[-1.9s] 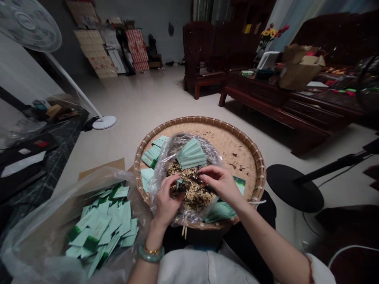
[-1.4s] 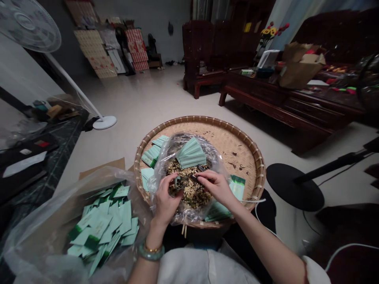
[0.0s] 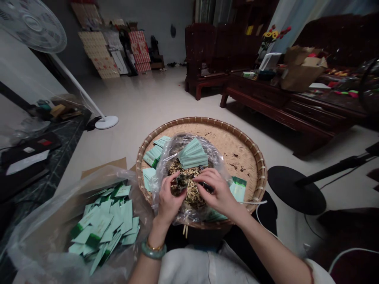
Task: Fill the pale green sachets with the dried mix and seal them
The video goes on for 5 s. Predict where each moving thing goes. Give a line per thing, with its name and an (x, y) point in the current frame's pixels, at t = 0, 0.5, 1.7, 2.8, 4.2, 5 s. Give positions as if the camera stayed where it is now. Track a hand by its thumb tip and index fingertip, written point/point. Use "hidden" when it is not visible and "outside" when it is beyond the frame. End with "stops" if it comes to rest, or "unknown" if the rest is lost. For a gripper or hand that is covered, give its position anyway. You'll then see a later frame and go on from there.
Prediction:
pale green sachet: (178, 186) (191, 182) (196, 196) (195, 195) (199, 195) (180, 185)
left hand: (185, 187)/(179, 174) (190, 195)/(188, 185) (198, 186)/(195, 184) (198, 199)/(198, 190) (196, 203)/(195, 192) (183, 190)/(182, 188)
right hand: (197, 186)/(191, 181) (201, 181)/(201, 184) (196, 179)/(199, 183) (205, 213)/(200, 204) (197, 199)/(203, 202) (202, 180)/(202, 182)

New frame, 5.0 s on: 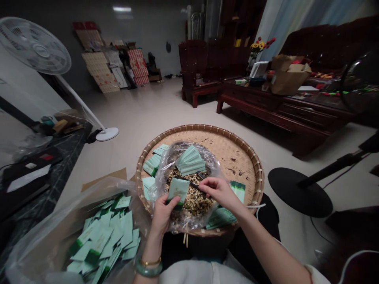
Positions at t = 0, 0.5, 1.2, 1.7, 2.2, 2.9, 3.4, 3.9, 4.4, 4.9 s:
pale green sachet: (178, 192) (182, 195) (183, 195) (177, 190) (188, 193) (183, 188) (187, 193) (189, 192) (189, 194) (191, 197)
black handheld heat sealer: (197, 186) (197, 186) (197, 186) (197, 186) (201, 183) (206, 181) (203, 186) (204, 183) (209, 188) (204, 185)
left hand: (180, 197)/(181, 195) (184, 201)/(183, 195) (185, 200)/(185, 195) (179, 193)/(179, 190) (193, 201)/(189, 199) (189, 198)/(185, 191) (192, 202)/(189, 196) (188, 199)/(189, 199) (182, 197)/(182, 206) (185, 200)/(185, 210)
right hand: (198, 185)/(199, 188) (195, 186)/(192, 182) (192, 188)/(187, 188) (199, 183)/(197, 174) (194, 175)/(192, 180) (209, 189)/(207, 175) (203, 187)/(199, 185) (204, 186)/(202, 188) (208, 185)/(207, 190) (203, 188)/(200, 188)

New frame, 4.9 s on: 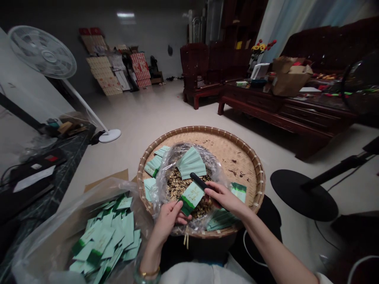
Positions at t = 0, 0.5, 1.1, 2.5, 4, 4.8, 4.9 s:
pale green sachet: (191, 198) (191, 198) (184, 190) (138, 215) stops
pale green sachet: hidden hidden hidden hidden (185, 203) (190, 200) (193, 200)
black handheld heat sealer: (204, 186) (205, 186) (207, 183) (202, 195) stops
left hand: (185, 201)/(186, 211) (185, 201)/(186, 210) (178, 197)/(179, 201) (163, 196)/(160, 186) (185, 204)/(184, 200) (180, 199)/(179, 190) (189, 208)/(186, 191)
right hand: (203, 190)/(200, 189) (204, 189)/(202, 190) (208, 189)/(206, 186) (202, 172)/(198, 170) (194, 194)/(193, 197) (196, 198)/(189, 205) (196, 197)/(191, 206)

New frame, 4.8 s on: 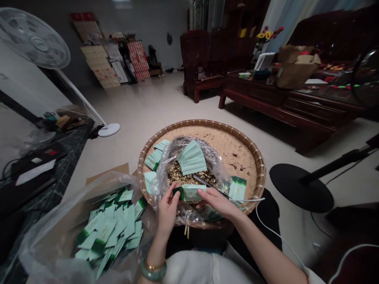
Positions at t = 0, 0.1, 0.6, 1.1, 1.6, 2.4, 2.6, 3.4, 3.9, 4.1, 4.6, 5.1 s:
pale green sachet: (191, 192) (194, 193) (188, 191) (172, 188) (171, 188) (172, 187) (174, 187) (185, 188) stops
black handheld heat sealer: (209, 186) (209, 186) (209, 186) (212, 175) (203, 173) stops
left hand: (181, 192)/(179, 184) (190, 200)/(187, 184) (184, 197)/(185, 183) (177, 191)/(170, 181) stops
right hand: (197, 191)/(189, 198) (197, 190)/(191, 199) (211, 182)/(200, 187) (204, 196)/(197, 181) (190, 194)/(184, 180) (193, 192)/(187, 187) (195, 187)/(191, 183) (198, 184)/(187, 182) (194, 190)/(179, 179) (194, 185)/(182, 173) (191, 185)/(184, 174) (193, 177)/(188, 176)

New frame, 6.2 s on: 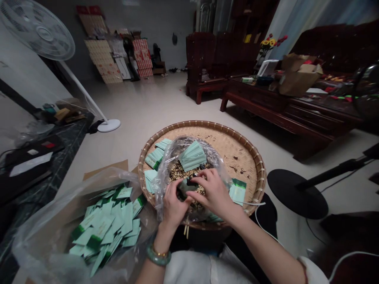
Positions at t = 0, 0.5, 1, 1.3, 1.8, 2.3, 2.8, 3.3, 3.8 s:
pale green sachet: (185, 189) (196, 186) (200, 189) (199, 197) (198, 198) (200, 202) (195, 195) (192, 194) (196, 198)
black handheld heat sealer: (208, 174) (208, 174) (208, 174) (208, 174) (208, 174) (208, 174) (208, 174) (205, 176) (213, 181)
left hand: (188, 193)/(183, 180) (191, 196)/(188, 183) (194, 197)/(192, 187) (194, 188)/(195, 187) (199, 191)/(200, 188) (205, 195)/(204, 193) (203, 194)/(200, 191) (198, 191)/(197, 190) (202, 195)/(201, 194)
right hand: (190, 190)/(191, 183) (201, 187)/(205, 193) unknown

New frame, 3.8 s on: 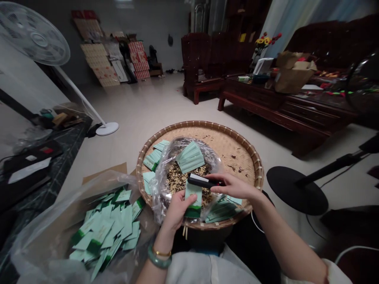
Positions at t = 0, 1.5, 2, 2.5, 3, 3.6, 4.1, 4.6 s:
pale green sachet: (193, 199) (190, 197) (186, 191) (195, 200) (150, 187) hidden hidden hidden
pale green sachet: hidden hidden hidden hidden hidden hidden (188, 168) (187, 190)
left hand: (199, 196)/(198, 194) (185, 193)/(185, 204) (180, 191)/(179, 203) (188, 196)/(190, 207) (151, 195)/(161, 185) (169, 188)/(169, 181) (171, 187)/(171, 181) (187, 194)/(185, 188)
right hand: (210, 190)/(203, 178) (205, 188)/(200, 180) (209, 183)/(204, 175) (197, 177)/(197, 181) (203, 164)/(201, 165) (199, 164)/(197, 161) (198, 163)/(195, 164) (202, 183)/(196, 173)

